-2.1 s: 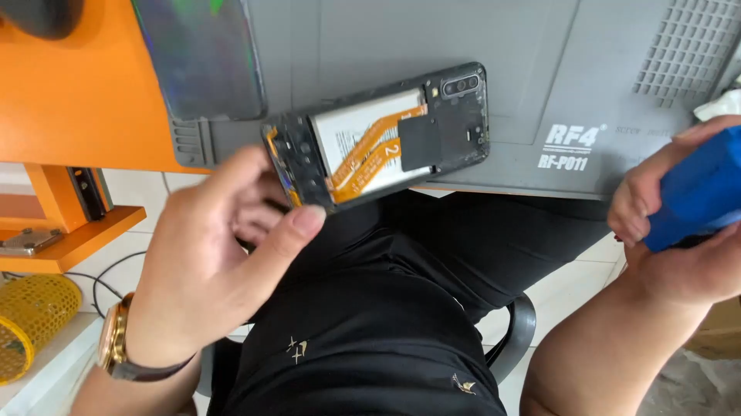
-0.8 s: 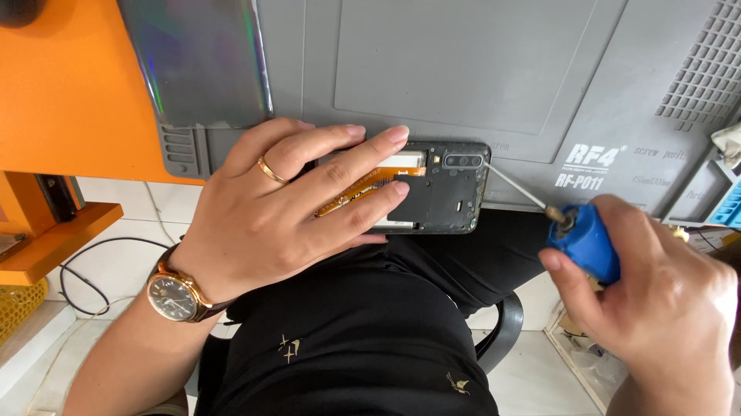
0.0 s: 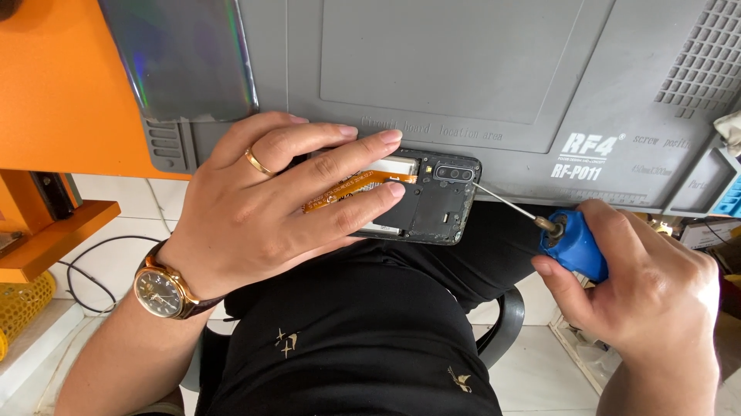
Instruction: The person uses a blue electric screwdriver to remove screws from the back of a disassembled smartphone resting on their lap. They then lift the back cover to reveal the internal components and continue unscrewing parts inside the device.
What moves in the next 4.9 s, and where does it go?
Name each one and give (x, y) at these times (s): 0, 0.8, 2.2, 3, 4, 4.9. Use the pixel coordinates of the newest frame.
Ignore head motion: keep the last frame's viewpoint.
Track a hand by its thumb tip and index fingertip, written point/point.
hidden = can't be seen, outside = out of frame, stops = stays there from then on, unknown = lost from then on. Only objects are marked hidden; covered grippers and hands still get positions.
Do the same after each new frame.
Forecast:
left hand: (377, 192)/(397, 184) (381, 201)/(388, 176) (386, 201)/(387, 176) (377, 216)/(385, 176) (386, 192)/(384, 173) (389, 180)/(385, 176)

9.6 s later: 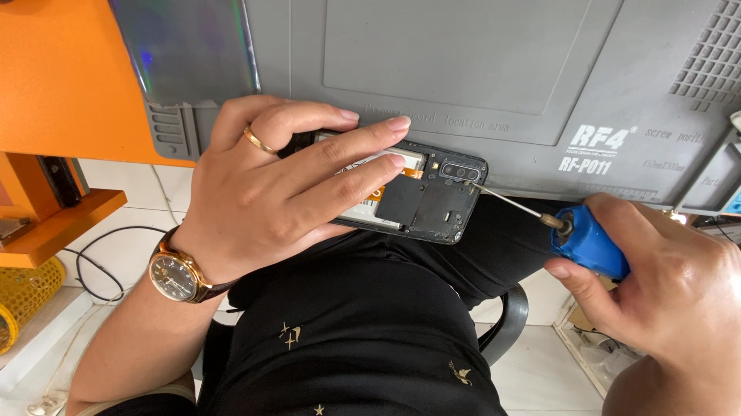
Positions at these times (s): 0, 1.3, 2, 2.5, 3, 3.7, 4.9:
opened black smartphone: (381, 183) (380, 183) (381, 187) (380, 186) (384, 185) (430, 142) (426, 147)
blue electric screwdriver: (589, 240) (577, 241) (589, 244) (580, 244) (593, 242) (569, 271) (462, 359)
left hand: (393, 156)/(396, 150) (394, 157)/(393, 153) (397, 160)/(392, 156) (392, 161)/(389, 156) (415, 237)/(397, 163) (469, 200)/(433, 63) outside/(471, 360)
right hand: (555, 258)/(590, 220) (545, 264)/(584, 225) (554, 266)/(589, 217) (547, 265)/(587, 220) (569, 277)/(593, 213) (564, 315)/(552, 242) (444, 410)/(439, 312)

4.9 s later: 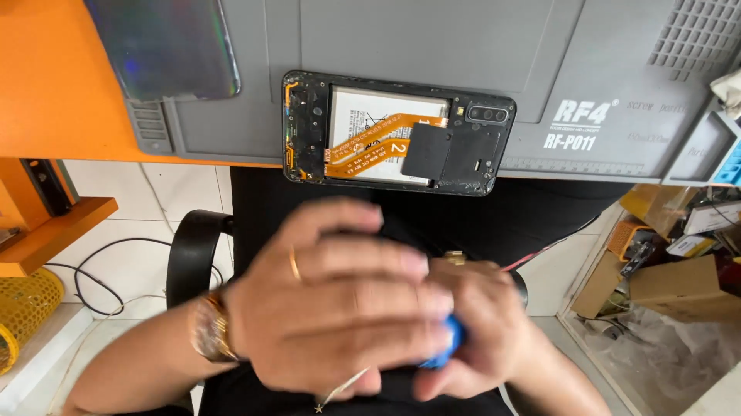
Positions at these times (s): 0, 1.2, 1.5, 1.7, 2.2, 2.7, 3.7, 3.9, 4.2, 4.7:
blue electric screwdriver: (442, 341) (555, 265) (537, 267) (534, 270) (530, 271) (524, 269) (521, 269) (520, 269) (515, 267) (508, 265)
left hand: (372, 392)/(443, 335) (395, 262)/(409, 220) (397, 232)/(410, 183) (393, 137)/(419, 138) (404, 136)/(394, 115) (406, 136)/(388, 109) (399, 135)/(405, 120) (401, 136)/(400, 119) (396, 135)/(413, 129) (398, 137)/(411, 129)
right hand: (425, 391)/(420, 297) (523, 276)/(563, 237) (510, 272)/(548, 238) (508, 273)/(542, 244) (505, 274)/(539, 247) (500, 272)/(532, 246) (496, 273)/(527, 247) (494, 274)/(528, 244) (491, 270)/(523, 243) (483, 271)/(515, 243)

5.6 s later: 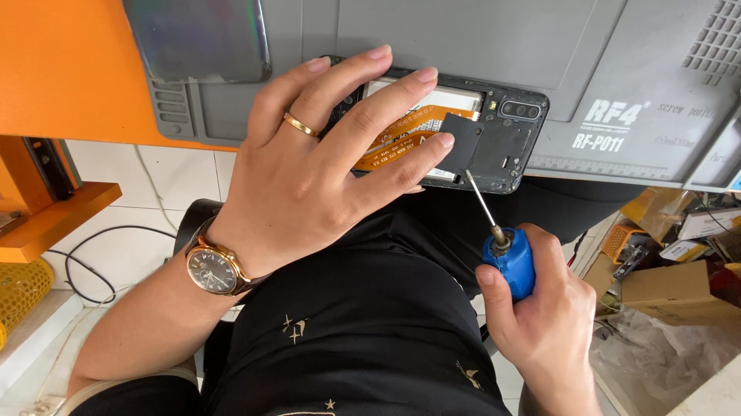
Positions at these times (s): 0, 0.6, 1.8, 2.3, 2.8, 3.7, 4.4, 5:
opened black smartphone: (430, 125) (430, 124) (431, 125) (430, 124) (428, 126) (411, 127) (416, 117) (412, 118)
blue electric screwdriver: (509, 261) (531, 268) (507, 260) (514, 262) (519, 264) (708, 174) (717, 186) (705, 174)
left hand: (434, 133)/(454, 125) (436, 130)/(450, 115) (434, 145)/(456, 128) (433, 144)/(456, 127) (429, 148)/(451, 130) (362, 217)/(371, 130) (369, 172)/(377, 124) (371, 168)/(373, 124)
right hand: (486, 267)/(516, 238) (509, 274)/(541, 242) (483, 265)/(516, 235) (494, 274)/(522, 235) (498, 275)/(526, 239) (661, 196)/(718, 217) (658, 211)/(701, 132) (639, 205)/(694, 119)

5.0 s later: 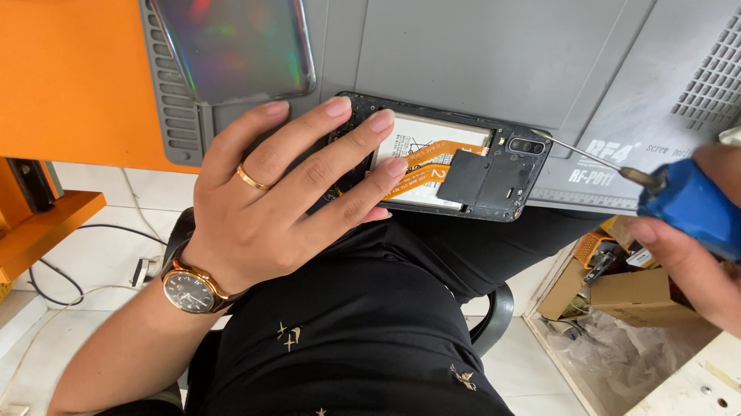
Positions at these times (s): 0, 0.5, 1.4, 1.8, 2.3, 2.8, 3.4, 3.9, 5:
opened black smartphone: (438, 157) (428, 157) stops
blue electric screwdriver: (692, 208) (616, 168) (545, 146) (531, 156) (532, 156) (534, 160) (540, 167) (542, 169) (529, 167)
left hand: (394, 203)/(398, 160) (380, 207)/(387, 161) (382, 203)/(391, 161) (384, 206)/(392, 160) (383, 207)/(392, 162) (383, 205)/(391, 161) (382, 202)/(389, 162) stops
right hand: (633, 234)/(683, 155) (561, 201)/(603, 138) (491, 177)/(536, 123) (483, 178)/(528, 129) (487, 178)/(536, 125) (491, 180)/(535, 126) (495, 192)/(544, 132) (497, 197)/(542, 135) (487, 195)/(540, 129)

